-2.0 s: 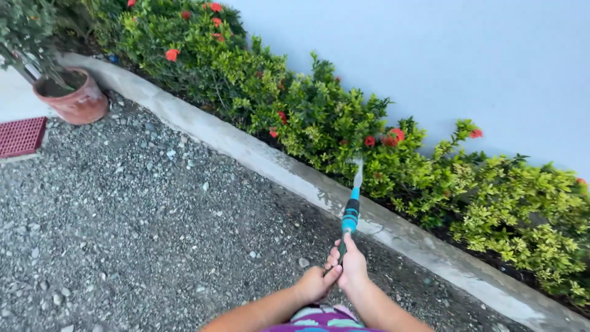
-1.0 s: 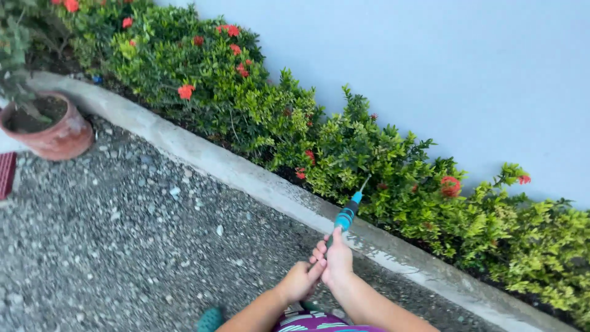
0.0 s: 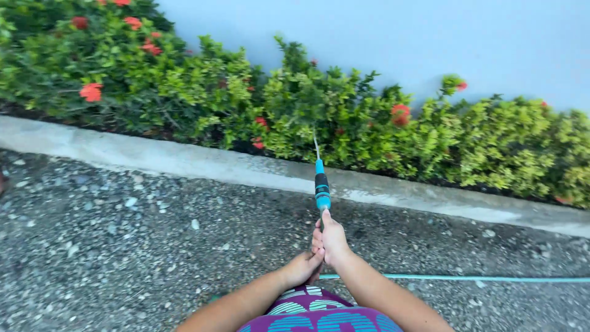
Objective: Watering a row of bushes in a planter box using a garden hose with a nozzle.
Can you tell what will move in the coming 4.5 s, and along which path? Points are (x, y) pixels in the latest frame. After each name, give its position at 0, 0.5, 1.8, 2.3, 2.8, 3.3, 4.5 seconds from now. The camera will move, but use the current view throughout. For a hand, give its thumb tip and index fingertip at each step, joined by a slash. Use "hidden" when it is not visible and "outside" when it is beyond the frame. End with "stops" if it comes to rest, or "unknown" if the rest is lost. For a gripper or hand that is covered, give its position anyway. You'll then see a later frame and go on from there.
garden hose with blue and black nozzle: (322, 188) (345, 198) (348, 201) (347, 200) (348, 198) (350, 190) (343, 185)
left hand: (323, 250)/(319, 271) (349, 258)/(346, 272) (347, 259)/(338, 275) (347, 258)/(339, 274) (346, 258)/(339, 273) (347, 258)/(341, 271) (353, 258)/(349, 275)
right hand: (327, 211)/(319, 224) (350, 216)/(344, 229) (352, 219)/(344, 232) (351, 218)/(343, 231) (352, 218)/(344, 231) (355, 216)/(346, 229) (351, 214)/(345, 228)

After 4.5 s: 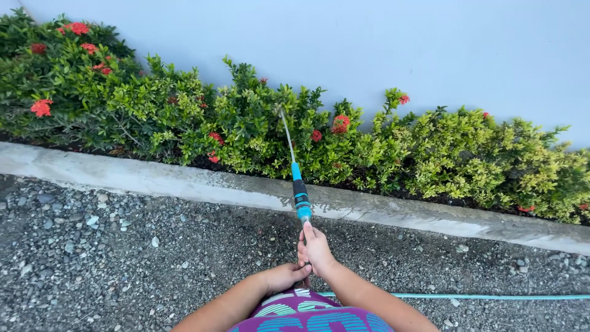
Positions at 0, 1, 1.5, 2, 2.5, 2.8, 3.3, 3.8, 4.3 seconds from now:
garden hose with blue and black nozzle: (301, 195) (304, 191) (304, 192) (294, 192) (293, 196) (291, 206) stops

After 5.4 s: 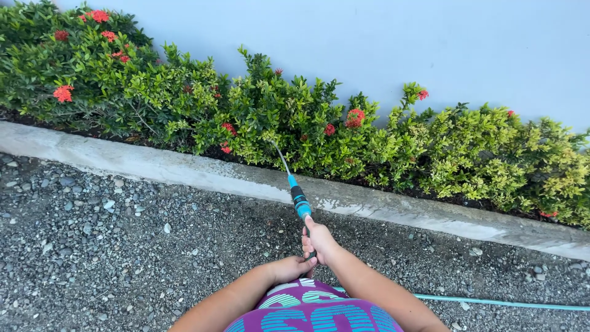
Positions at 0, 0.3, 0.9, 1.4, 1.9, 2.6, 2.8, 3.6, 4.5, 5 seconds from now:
garden hose with blue and black nozzle: (299, 198) (298, 196) (298, 196) (298, 196) (299, 194) (288, 167) (276, 139) (258, 141) (261, 137) (262, 137)
left hand: (317, 259)/(310, 278) (317, 259)/(309, 277) (317, 259)/(311, 277) (317, 257)/(310, 274) (318, 256)/(311, 275) (313, 223)/(310, 241) (294, 182)/(298, 203) (273, 178)/(281, 197) stops
right hand: (308, 215)/(304, 231) (308, 214)/(304, 230) (308, 214)/(305, 230) (307, 214)/(304, 229) (308, 212)/(305, 227) (299, 183)/(297, 198) (286, 152)/(277, 164) (266, 156)/(261, 164) (268, 153)/(263, 161) (269, 152)/(264, 160)

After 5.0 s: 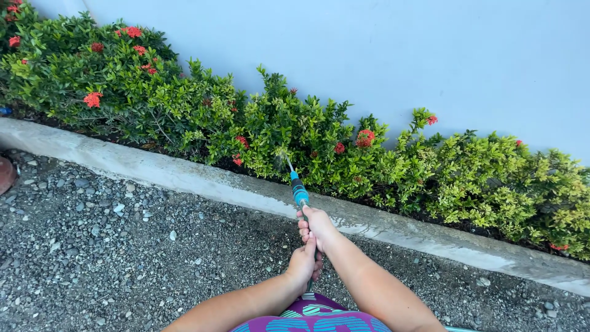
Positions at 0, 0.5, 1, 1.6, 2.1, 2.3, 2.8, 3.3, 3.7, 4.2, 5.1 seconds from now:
garden hose with blue and black nozzle: (299, 189) (300, 188) (300, 188) (300, 187) (293, 187) (289, 183) (282, 179) (285, 180) stops
left hand: (312, 235)/(318, 256) (312, 235)/(318, 256) (313, 235)/(319, 256) (314, 234)/(320, 255) (309, 232)/(316, 253) (306, 230)/(314, 250) (300, 226)/(307, 245) (304, 224)/(311, 242) stops
right hand: (305, 206)/(299, 214) (306, 206)/(300, 214) (306, 205)/(300, 214) (307, 205)/(301, 214) (301, 204)/(297, 213) (298, 201)/(293, 209) (290, 197)/(286, 206) (294, 195)/(290, 204) stops

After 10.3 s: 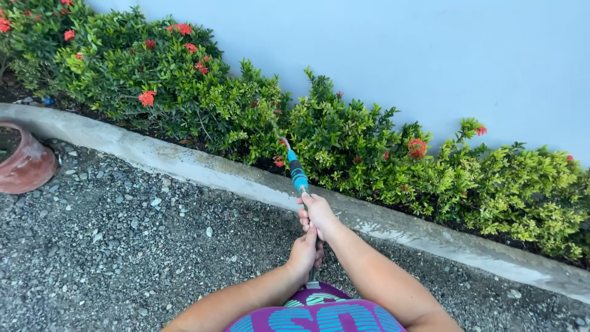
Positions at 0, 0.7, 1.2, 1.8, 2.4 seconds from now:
garden hose with blue and black nozzle: (297, 172) (296, 180) (289, 184) (287, 178) (270, 176)
left hand: (312, 225)/(319, 245) (314, 226)/(322, 245) (316, 228)/(324, 248) (316, 231)/(323, 248) (300, 231)/(307, 247)
right hand: (303, 193)/(298, 202) (304, 197)/(300, 207) (301, 201)/(298, 212) (300, 199)/(296, 209) (283, 199)/(279, 208)

